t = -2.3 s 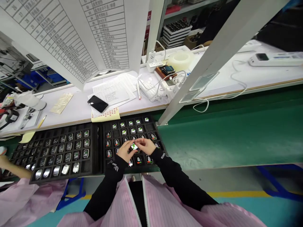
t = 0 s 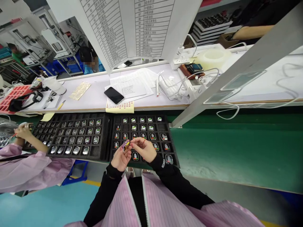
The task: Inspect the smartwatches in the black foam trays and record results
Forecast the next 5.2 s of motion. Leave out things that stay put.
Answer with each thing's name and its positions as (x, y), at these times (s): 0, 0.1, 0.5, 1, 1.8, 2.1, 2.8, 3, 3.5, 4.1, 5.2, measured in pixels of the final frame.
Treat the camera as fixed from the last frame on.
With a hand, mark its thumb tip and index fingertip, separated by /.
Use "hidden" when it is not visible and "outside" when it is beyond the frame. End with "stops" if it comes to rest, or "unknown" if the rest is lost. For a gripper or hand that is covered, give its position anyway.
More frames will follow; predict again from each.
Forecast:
purple smartwatch: (126, 145) (127, 146) (129, 145) (130, 146) (128, 151) (128, 154) (126, 153) (126, 152) (131, 150) (139, 144) (140, 144)
pale pink smartwatch: hidden hidden hidden hidden (141, 141) (140, 142) (140, 140) (140, 140) (144, 147) (152, 144) (154, 145)
left hand: (123, 147)/(127, 142) (123, 147)/(127, 142) (125, 147)/(131, 142) (127, 150)/(132, 141) (130, 160)/(128, 143) (130, 163)/(127, 146) (129, 160)/(126, 145) (129, 159)/(125, 145) (136, 156)/(131, 143) (140, 144)/(140, 136) (140, 147)/(140, 138)
right hand: (130, 145)/(130, 143) (129, 146)/(130, 144) (131, 146)/(132, 143) (132, 147)/(136, 145) (141, 145)/(142, 139) (139, 145)/(140, 139) (139, 144)/(139, 138) (136, 144)/(138, 137) (142, 145)/(142, 143) (151, 145)/(146, 138) (150, 150)/(148, 140)

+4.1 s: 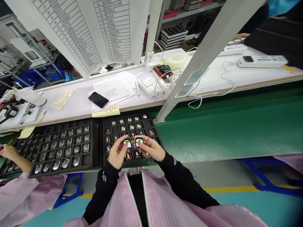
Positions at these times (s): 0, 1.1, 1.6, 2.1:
right hand: (137, 143)/(133, 137) (137, 147)/(135, 139) (137, 150)/(134, 139) (138, 145)/(136, 140)

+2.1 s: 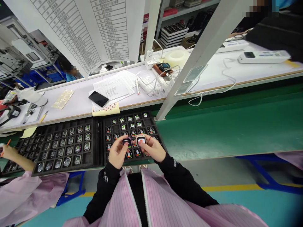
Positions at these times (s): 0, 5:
left hand: (128, 143)/(127, 137) outside

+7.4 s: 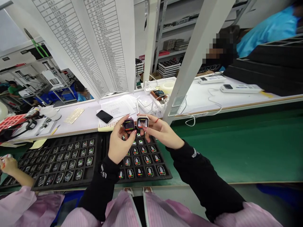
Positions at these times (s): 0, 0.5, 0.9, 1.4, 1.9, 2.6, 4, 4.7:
purple smartwatch: (129, 125) (126, 129) (122, 132) (113, 135) (111, 142) (103, 146) (91, 150) (102, 145)
pale pink smartwatch: (143, 123) (142, 125) (140, 126) (140, 135) (149, 139) hidden (148, 141) (148, 141)
left hand: (136, 132)/(128, 116) (133, 135)/(126, 120) (128, 137)/(122, 124) (120, 139)/(111, 127) (117, 146)/(109, 135) (110, 145)/(103, 141) (96, 148)/(93, 144) (103, 147)/(103, 139)
right hand: (144, 128)/(137, 115) (142, 128)/(137, 118) (141, 129)/(135, 120) (139, 140)/(139, 129) (149, 143)/(151, 137) (135, 135)/(133, 133) (113, 126)/(114, 126) (102, 144)/(103, 144)

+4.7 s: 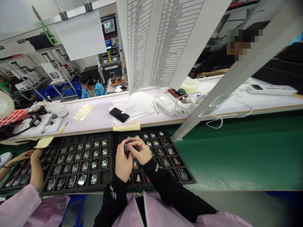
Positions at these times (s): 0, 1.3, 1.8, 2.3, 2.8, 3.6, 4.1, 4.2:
purple smartwatch: (128, 147) (133, 116) stops
white pen with red tip: (156, 106) (145, 101) hidden hidden hidden hidden hidden hidden
left hand: (129, 150)/(127, 140) (138, 113)/(134, 107) stops
right hand: (128, 146)/(128, 146) (143, 101)/(144, 105) unknown

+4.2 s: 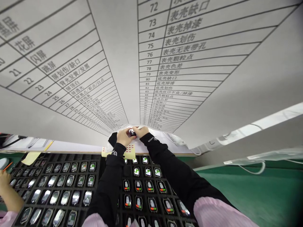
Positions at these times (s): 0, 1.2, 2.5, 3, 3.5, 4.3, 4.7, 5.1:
purple smartwatch: (131, 132) (166, 141) stops
light-cased smartwatch: (136, 171) (136, 171) (136, 171) (140, 170) (139, 169) (140, 198) (139, 218) outside
light-cased smartwatch: (158, 172) (158, 172) (158, 172) (157, 169) (157, 170) (154, 199) (158, 219) outside
white pen with red tip: hidden (225, 203) (141, 130) stops
left hand: (136, 137)/(132, 130) (170, 147)/(164, 136) (129, 188)/(132, 184) (142, 177)/(138, 166) (140, 175)/(140, 166) (146, 209)/(140, 189) (137, 224)/(137, 203) outside/(139, 216)
right hand: (133, 128)/(134, 131) (193, 178)/(196, 194) (162, 167)/(156, 166) (160, 168)/(159, 168) (158, 166)/(157, 167) (153, 208)/(149, 188) outside/(150, 206) outside/(152, 217)

